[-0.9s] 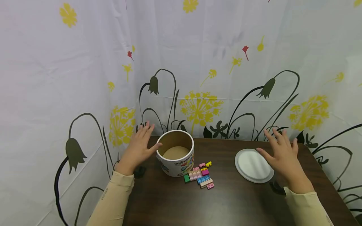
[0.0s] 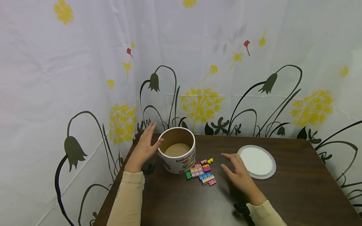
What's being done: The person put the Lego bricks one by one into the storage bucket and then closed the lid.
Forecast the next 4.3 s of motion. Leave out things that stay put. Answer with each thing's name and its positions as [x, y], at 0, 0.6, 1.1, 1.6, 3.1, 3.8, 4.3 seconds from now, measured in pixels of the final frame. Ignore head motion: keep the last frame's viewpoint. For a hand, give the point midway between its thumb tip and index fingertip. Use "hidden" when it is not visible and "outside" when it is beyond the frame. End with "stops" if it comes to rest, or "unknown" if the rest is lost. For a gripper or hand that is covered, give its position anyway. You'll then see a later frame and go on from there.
long cream Lego brick: [208, 180] [208, 180] [208, 180] [208, 180] [216, 161] [189, 126] [174, 131]
left hand: [154, 132] [157, 138] [159, 142] stops
right hand: [214, 160] [206, 173] [205, 176] [204, 177] [212, 160] [186, 126] [171, 128]

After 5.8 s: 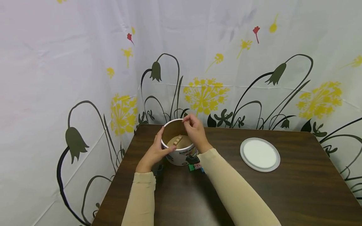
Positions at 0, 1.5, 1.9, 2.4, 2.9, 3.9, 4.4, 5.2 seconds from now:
magenta square Lego brick: [210, 161] [210, 161] [210, 161] [211, 161] [211, 161] [220, 155] [216, 136] [178, 119]
right hand: [177, 121] [213, 154] [205, 159] [204, 160] [205, 161] [211, 155] [208, 138] [172, 122]

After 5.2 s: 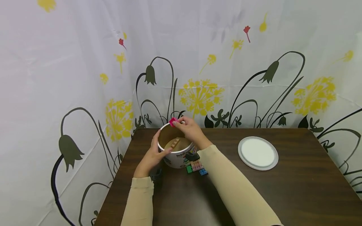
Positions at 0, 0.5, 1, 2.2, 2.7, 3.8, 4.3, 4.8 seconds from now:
small pink Lego brick: [215, 177] [215, 177] [215, 177] [215, 177] [215, 177] [215, 177] [215, 178] [217, 170]
right hand: [168, 124] [170, 124] [170, 125] [172, 137] [187, 148] [210, 173] [209, 175] [211, 170]

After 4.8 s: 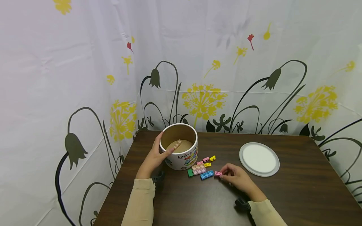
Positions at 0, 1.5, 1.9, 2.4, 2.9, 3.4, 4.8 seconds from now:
small pink Lego brick: [218, 174] [207, 149] [194, 125] [173, 124] [177, 122] [178, 123] hidden
right hand: [213, 173] [201, 149] [188, 126] [169, 124] [172, 122] [173, 122] [177, 123]

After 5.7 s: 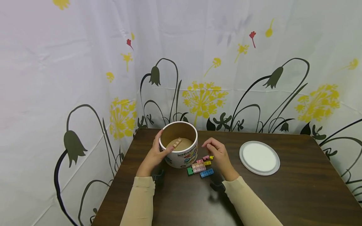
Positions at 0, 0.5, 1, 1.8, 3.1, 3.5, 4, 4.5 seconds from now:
long blue Lego brick: [206, 173] [206, 173] [206, 173] [206, 173] [212, 168] [199, 141] [184, 123] [184, 122]
right hand: [199, 144] [209, 161] [202, 165] [201, 170] [202, 159] [193, 133] [176, 117] [178, 114]

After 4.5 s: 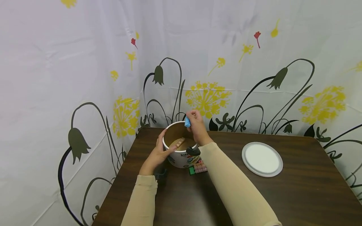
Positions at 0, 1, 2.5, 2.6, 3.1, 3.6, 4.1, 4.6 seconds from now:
long blue Lego brick: [187, 122] [174, 144] stops
small yellow Lego brick: [215, 157] [215, 157] [215, 157] [215, 157] [215, 157] [215, 161] [218, 158] [222, 159]
right hand: [181, 114] [179, 115] [205, 143] [213, 146] [210, 155] [207, 158] [209, 156] [216, 153]

